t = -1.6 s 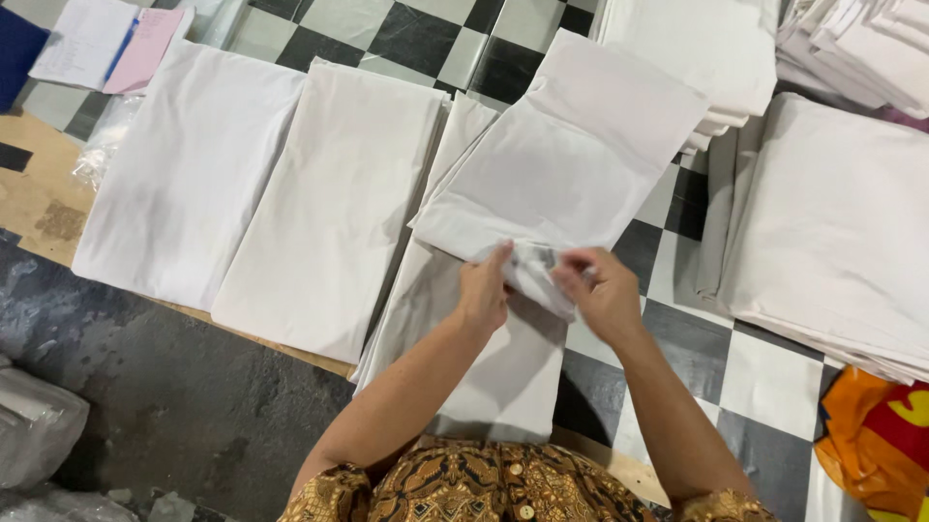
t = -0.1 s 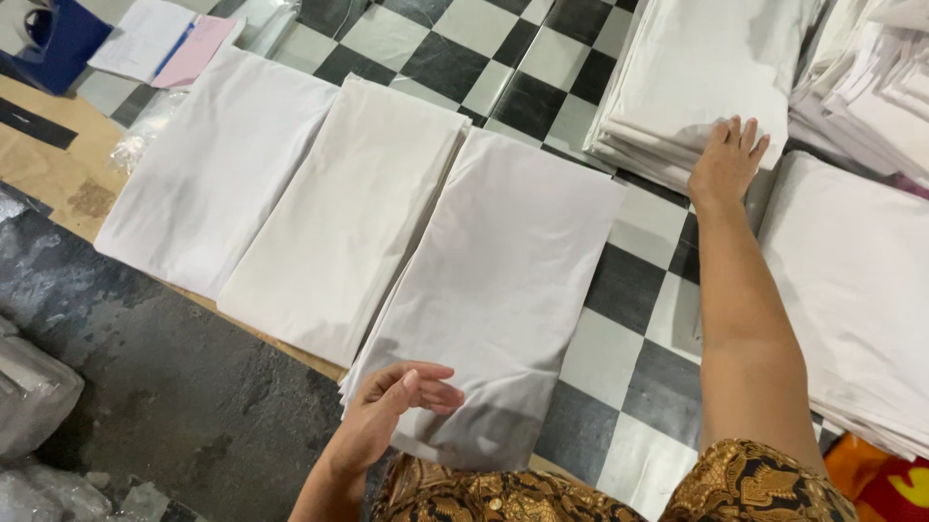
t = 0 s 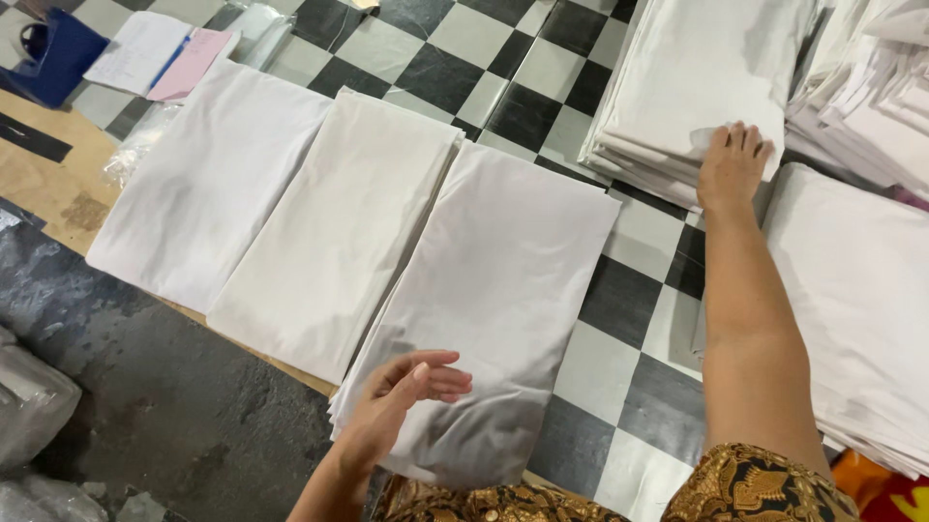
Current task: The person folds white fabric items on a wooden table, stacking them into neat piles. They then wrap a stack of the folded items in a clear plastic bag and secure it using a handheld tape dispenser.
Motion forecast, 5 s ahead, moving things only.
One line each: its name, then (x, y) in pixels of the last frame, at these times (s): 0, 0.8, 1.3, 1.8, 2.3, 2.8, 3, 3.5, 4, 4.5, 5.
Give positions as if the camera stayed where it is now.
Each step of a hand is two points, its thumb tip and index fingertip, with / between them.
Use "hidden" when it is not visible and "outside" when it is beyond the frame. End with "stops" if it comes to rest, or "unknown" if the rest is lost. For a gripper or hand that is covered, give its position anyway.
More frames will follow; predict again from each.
folded white cloth: (704, 73) (606, 179) (525, 220) (325, 214) (328, 226) (328, 226) (328, 226) (328, 226) (328, 226) (328, 226) hidden
folded white cloth: hidden (698, 58) (698, 58) (698, 58) (698, 58) (694, 50) (690, 47) (522, 221) (536, 226) (457, 170) (310, 211)
left hand: (427, 363)/(455, 358) (551, 248)/(548, 244) (462, 319)/(467, 303) (271, 311)/(265, 301) (264, 348)/(195, 347) (360, 291)/(298, 257) (397, 284)/(349, 245) (470, 273)/(478, 268) (491, 282)/(485, 272) (395, 287)/(387, 268) (273, 315)/(263, 309)
right hand: (718, 156)/(726, 137) (667, 216)/(656, 224) (648, 129)/(635, 114) (434, 128)/(433, 126) (481, 125)/(490, 106) (696, 143)/(701, 122) (696, 114)/(704, 119) (598, 212)/(600, 211) (660, 162)/(641, 168) (600, 69)/(586, 65) (424, 118)/(431, 117)

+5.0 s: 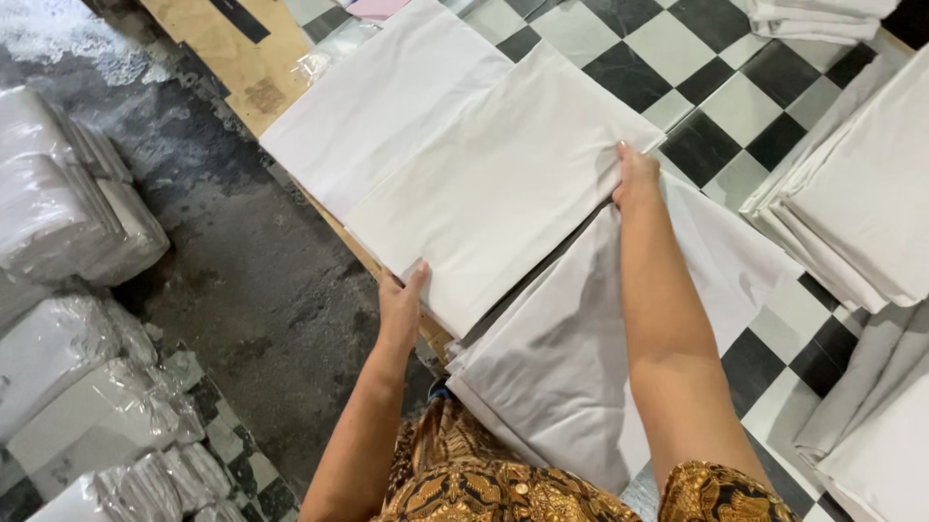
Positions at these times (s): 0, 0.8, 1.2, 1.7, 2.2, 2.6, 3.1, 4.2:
folded white cloth: (501, 188) (524, 187) stops
folded white cloth: (871, 181) (871, 181) outside outside (678, 297) (716, 323) (643, 316) (572, 437)
left hand: (423, 265)/(410, 253) (607, 320)/(580, 253) (646, 373)/(638, 306) (647, 370)/(638, 305) (598, 299)/(595, 294) (626, 331)/(626, 325) (533, 387)/(542, 396) (673, 427)/(674, 349)
right hand: (620, 140)/(622, 141) (820, 209)/(843, 203) (854, 260)/(879, 238) (910, 232)/(919, 222) (816, 331)/(840, 337) (854, 310)/(856, 296) (786, 268)/(780, 253) (799, 248)/(815, 246)

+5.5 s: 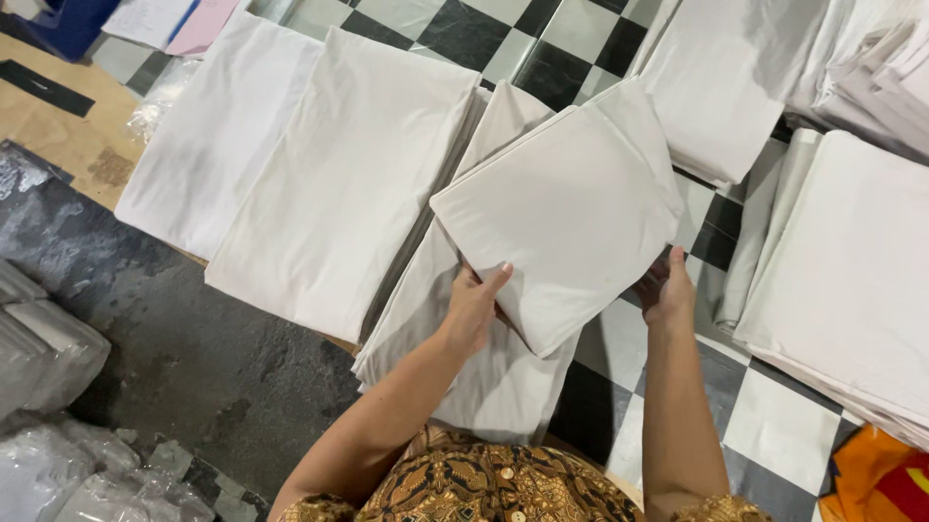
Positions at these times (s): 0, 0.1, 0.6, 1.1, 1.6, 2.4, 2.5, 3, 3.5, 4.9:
folded white cloth: (559, 218) (562, 219) (569, 198) (475, 237) (483, 245) (475, 256) (475, 256) (475, 256) (475, 256) (495, 271)
stack of folded white cloths: (472, 370) (472, 370) (472, 370) (472, 370) (472, 370) (472, 370) (472, 370) (472, 370) (472, 370) (501, 301)
left hand: (508, 268)/(498, 252) (511, 266)/(502, 251) (462, 339)/(472, 336) (410, 370)/(426, 360) (428, 397)/(440, 386) (423, 333)/(426, 311) (415, 335)/(427, 311) (409, 344)/(406, 314) (403, 297)/(384, 284) (454, 354)/(461, 348)
right hand: (678, 245)/(654, 246) (684, 234)/(655, 233) (735, 116)/(719, 89) (597, 134)/(602, 115) (606, 129)/(623, 120) (482, 385)/(477, 338) (482, 382)/(478, 337) (466, 382)/(464, 338) (472, 358)/(465, 333) (528, 359)/(512, 332)

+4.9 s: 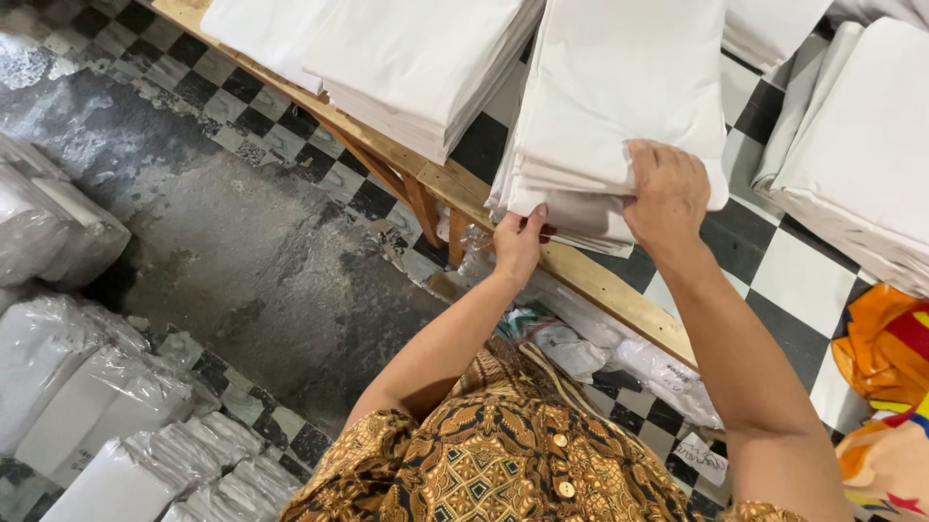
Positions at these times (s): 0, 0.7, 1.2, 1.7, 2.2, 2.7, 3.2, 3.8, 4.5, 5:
folded white cloth: (624, 87) (616, 116) (611, 97) (603, 130) (608, 140) (628, 127) (609, 110) stops
stack of folded white cloths: (610, 138) (609, 144) (608, 117) (598, 141) (600, 154) (624, 144) (597, 142) stops
left hand: (541, 209)/(543, 210) (500, 171)/(520, 174) (533, 82)/(541, 104) (575, 25)/(560, 12) (564, 65)/(529, 79) (544, 191)/(516, 173) (514, 201)/(496, 172) (550, 346)/(556, 326) (517, 391)/(524, 364) (514, 407)/(522, 379)
right hand: (631, 190)/(627, 153) (716, 223)/(665, 229) (688, 239)/(666, 243) (662, 259)/(664, 262) (663, 212)/(679, 217) (664, 187)/(691, 185) (610, 181)/(621, 147) (586, 228)/(578, 210) (596, 218)/(590, 215) (596, 220)/(605, 213)

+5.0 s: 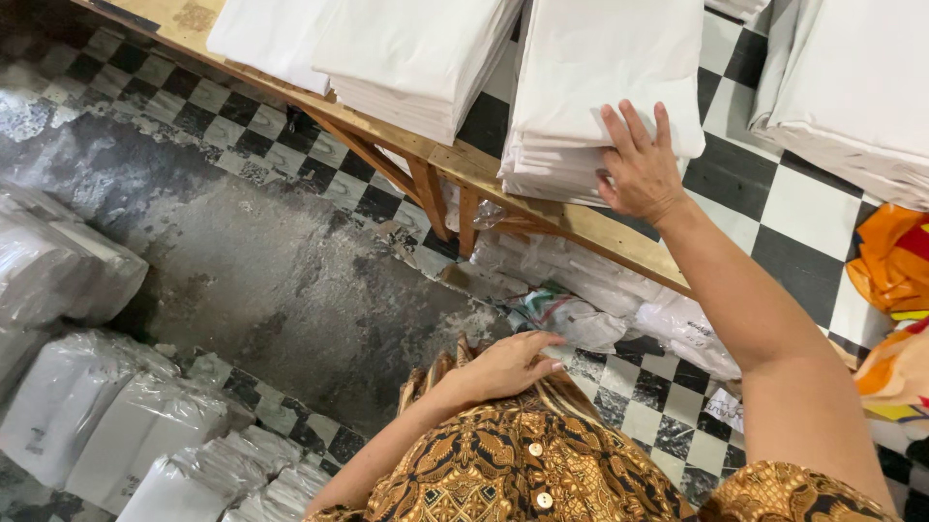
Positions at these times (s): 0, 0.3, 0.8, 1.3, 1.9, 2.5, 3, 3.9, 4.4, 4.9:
folded white cloth: outside outside outside outside outside outside outside (698, 0) (595, 56) (605, 59)
left hand: (559, 366)/(561, 340) (549, 365)/(551, 337) (531, 367)/(532, 341) (528, 366)/(528, 342) (636, 147)/(623, 105) (639, 152)/(612, 103) (620, 60)/(596, 62) (638, 100)/(636, 108) (553, 153)/(547, 166) (577, 176)/(591, 218)
right hand: (609, 177)/(617, 168) (605, 183)/(594, 178) (590, 181)/(588, 167) (573, 195)/(563, 178) (713, 61)/(725, 37) (727, 21)/(723, 7) outside outside outside (713, 11)/(710, 13)

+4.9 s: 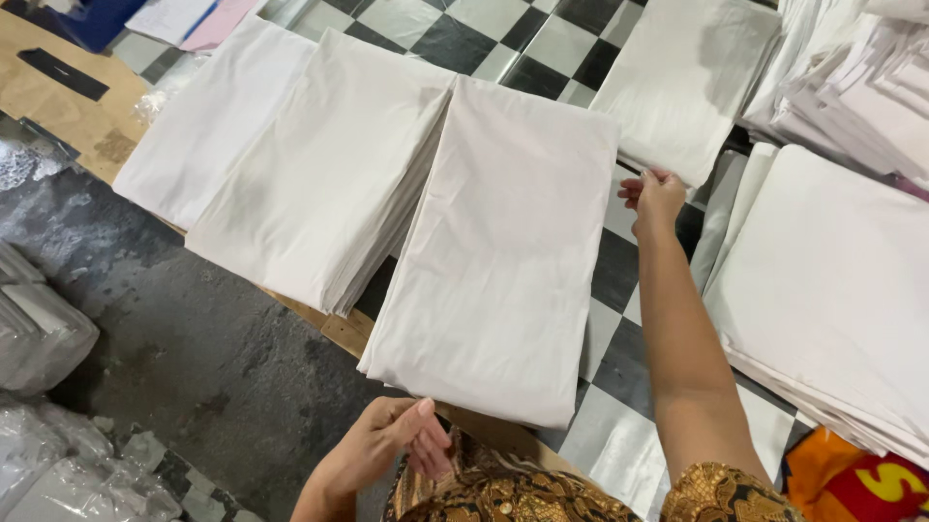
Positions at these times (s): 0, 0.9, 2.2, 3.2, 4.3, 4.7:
folded white cloth: (685, 84) (706, 27) (553, 181) (443, 274) (463, 283) (463, 283)
left hand: (432, 392)/(448, 434) (536, 357)/(523, 290) (456, 309)/(454, 334) (371, 347)/(427, 370) (387, 520)/(411, 521) (384, 518)/(407, 517)
right hand: (644, 169)/(644, 168) (717, 101)/(729, 102) (718, 80)/(686, 61) (461, 327)/(466, 279) (487, 349)/(481, 340) (478, 353)/(476, 337)

